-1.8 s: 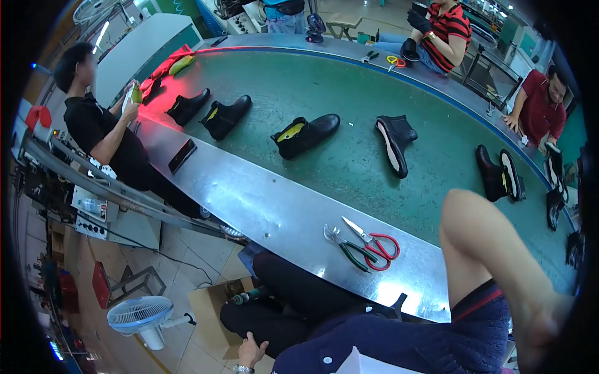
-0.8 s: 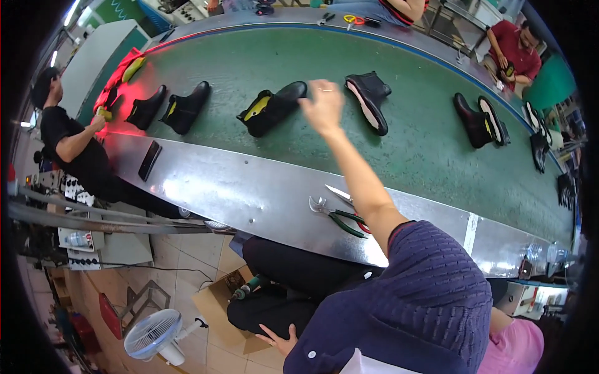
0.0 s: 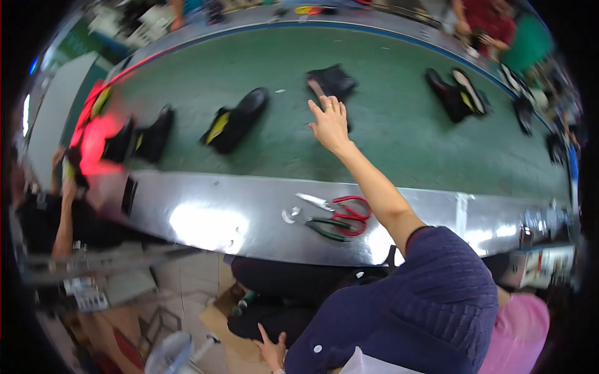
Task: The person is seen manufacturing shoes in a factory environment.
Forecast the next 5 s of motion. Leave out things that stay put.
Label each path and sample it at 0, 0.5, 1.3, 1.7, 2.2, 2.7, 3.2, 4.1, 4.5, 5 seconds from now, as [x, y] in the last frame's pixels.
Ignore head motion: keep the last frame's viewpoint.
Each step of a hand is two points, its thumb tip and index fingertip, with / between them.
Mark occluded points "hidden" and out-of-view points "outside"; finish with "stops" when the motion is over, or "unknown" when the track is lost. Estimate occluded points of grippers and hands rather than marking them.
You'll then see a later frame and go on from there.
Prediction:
black ankle boot on yellow last: [236, 122] [244, 112] [246, 325] [253, 344] [256, 332] [254, 326] [254, 330] [257, 328] [256, 330] [250, 332]
green-handled lasting pliers: [316, 223] [316, 223] [312, 223] [310, 223] [282, 255] [225, 335] [228, 329] [212, 336] [201, 340] [249, 253]
left hand: [285, 338]/[255, 329] [287, 350]/[268, 348] [280, 325]/[236, 316] [280, 351]/[267, 345] [244, 334]/[243, 322] [221, 327]/[216, 323] [224, 330]/[216, 327] [232, 331]/[220, 326] [226, 332]/[219, 331] [230, 338]/[213, 338]
right hand: [308, 119]/[310, 101] [208, 141]/[218, 133] [209, 326]/[207, 321] [314, 220]/[305, 200] [288, 252]/[279, 233] [231, 329]/[221, 313] [241, 324]/[223, 312] [225, 322]/[198, 323] [220, 327]/[192, 331] [268, 258]/[244, 239]

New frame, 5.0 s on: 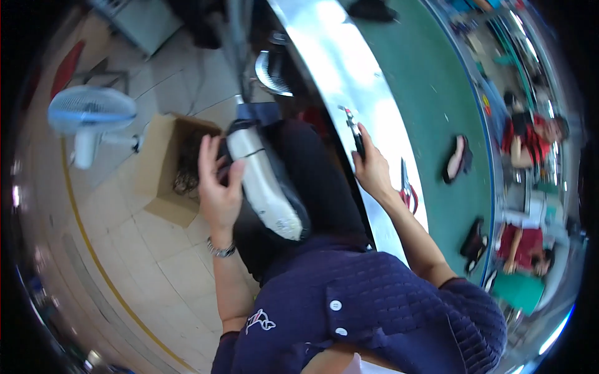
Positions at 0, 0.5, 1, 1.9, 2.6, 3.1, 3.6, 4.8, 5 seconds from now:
black ankle boot on yellow last: [265, 182] [263, 188] [263, 186] [260, 191] [283, 187] [287, 113] [289, 119] [293, 118] [286, 119]
green-handled lasting pliers: [356, 136] [370, 158] [370, 158] [370, 158] [370, 158] [367, 143] [354, 137] [348, 72] [337, 94]
red-handled scissors: [407, 190] [402, 199] [305, 221] [297, 215] [402, 187] stops
thin black strap: [251, 154] [246, 159] [248, 157] [228, 185] hidden hidden hidden hidden hidden
left hand: [236, 161]/[209, 139] [228, 169]/[227, 162] [229, 169]/[229, 164] [213, 190]/[214, 185] [286, 184]/[286, 158] [296, 97]/[292, 85] [293, 82]/[280, 91] [307, 135]/[299, 104] [304, 137]/[295, 107]
right hand: [351, 155]/[361, 125] [400, 213]/[409, 207] [335, 241]/[307, 230] [293, 216]/[297, 241] [395, 195]/[404, 188] [357, 155]/[369, 139] [350, 144]/[338, 117] [335, 104]/[330, 79] [334, 103]/[330, 72]

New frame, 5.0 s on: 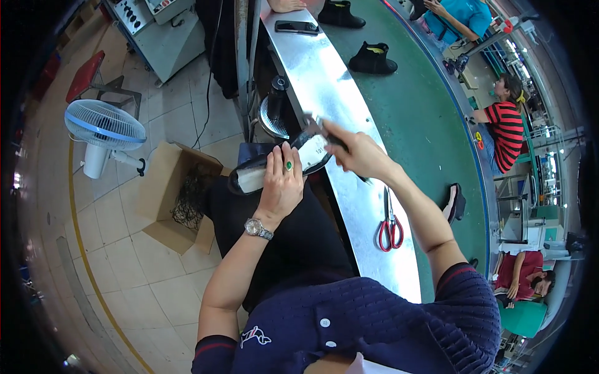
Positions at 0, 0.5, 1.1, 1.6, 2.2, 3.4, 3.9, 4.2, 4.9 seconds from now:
black ankle boot on yellow last: [285, 159] [284, 162] [291, 162] [286, 163] [289, 159] [275, 163] [273, 172] [274, 204] [263, 212]
green-handled lasting pliers: [329, 138] [319, 146] [312, 177] [309, 132] [292, 138] [274, 153] [275, 157] [312, 199] [236, 239]
left hand: [300, 176]/[294, 148] [304, 174]/[295, 146] [278, 162]/[274, 142] [277, 178]/[276, 152] [279, 178]/[277, 156] [260, 175]/[247, 155] [246, 176]/[243, 161] [267, 217]/[233, 192] [247, 235]/[243, 229]
right hand: [328, 146]/[327, 118] [325, 156]/[319, 130] [312, 185]/[300, 169] [316, 168]/[308, 133] [306, 173]/[300, 134] [286, 175]/[279, 137] [294, 166]/[284, 135] [321, 203]/[315, 179] [284, 236]/[256, 216]

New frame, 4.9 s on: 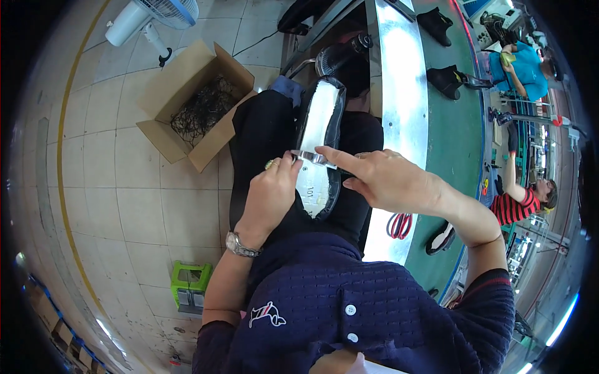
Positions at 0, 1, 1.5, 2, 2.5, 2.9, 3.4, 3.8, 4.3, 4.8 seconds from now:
green-handled lasting pliers: [324, 162] [350, 100] [322, 98] [325, 117] [322, 135] [323, 141] [326, 191] [331, 190] [311, 170] [310, 151]
left hand: [296, 165]/[290, 157] [317, 134]/[305, 111] [313, 135]/[301, 108] [312, 138]/[299, 113] [317, 153]/[299, 113] [311, 155]/[299, 118] [283, 150]/[298, 134] [306, 167]/[296, 139] [307, 179]/[310, 153] [304, 182]/[299, 143]
right hand: [349, 182]/[326, 148] [351, 131]/[327, 87] [343, 115]/[321, 78] [343, 137]/[320, 103] [337, 152]/[316, 112] [341, 164]/[322, 126] [363, 193]/[312, 185] [357, 194]/[316, 172] [335, 176]/[298, 149] [328, 172]/[305, 136]

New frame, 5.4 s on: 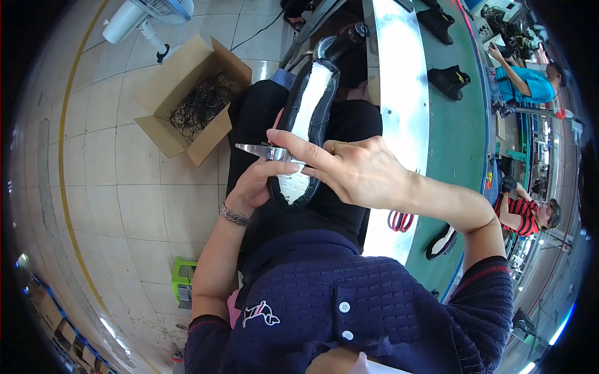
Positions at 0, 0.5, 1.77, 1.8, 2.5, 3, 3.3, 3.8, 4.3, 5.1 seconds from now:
green-handled lasting pliers: [284, 156] [324, 168] [333, 171] [327, 165] [306, 159] [301, 153] [334, 167] [322, 180] [293, 209] [292, 184]
left hand: [292, 170]/[285, 128] [256, 154]/[289, 148] [283, 159]/[281, 135] [283, 160]/[280, 136] [309, 183]/[287, 137] [294, 183]/[285, 136] [271, 166]/[285, 137] [281, 165]/[285, 135] [289, 174]/[275, 143] [316, 209]/[277, 147]
right hand: [319, 166]/[282, 127] [344, 175]/[291, 182] [350, 200]/[324, 155] [349, 191]/[319, 142] [336, 162]/[282, 138] [338, 161]/[290, 137] [356, 165]/[302, 177] [351, 179]/[308, 172] [344, 202]/[286, 187] [326, 191]/[283, 178]

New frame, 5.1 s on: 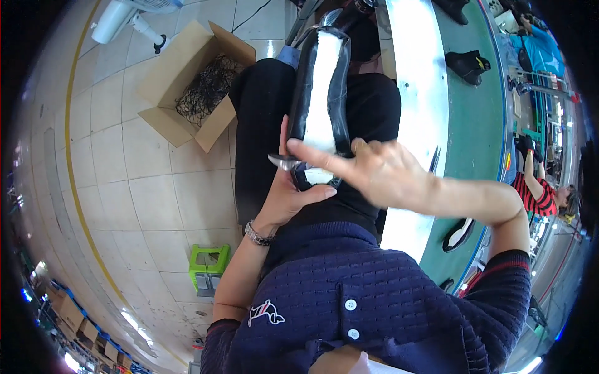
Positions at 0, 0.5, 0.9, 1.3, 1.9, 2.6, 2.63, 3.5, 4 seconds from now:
black ankle boot on yellow last: [320, 108] [320, 113] [319, 105] [317, 117] [346, 140] [326, 148] [322, 141] [425, 160] [472, 153]
green-handled lasting pliers: [304, 166] [294, 210] [312, 134] [315, 62] [384, 183] [343, 174] [341, 171] [409, 155] [409, 155]
left hand: [332, 193]/[286, 127] [332, 196]/[292, 140] [317, 163]/[291, 110] [325, 101]/[315, 85] [339, 194]/[316, 94] [331, 127]/[311, 99] [324, 122]/[305, 95] [470, 161]/[435, 134] [496, 129]/[492, 81]
right hand: [343, 173]/[292, 162] [344, 179]/[292, 167] [346, 141]/[306, 112] [345, 78]/[317, 37] [393, 179]/[381, 179] [360, 194]/[361, 202] [356, 190]/[355, 197] [381, 212]/[415, 139] [423, 218]/[457, 179]

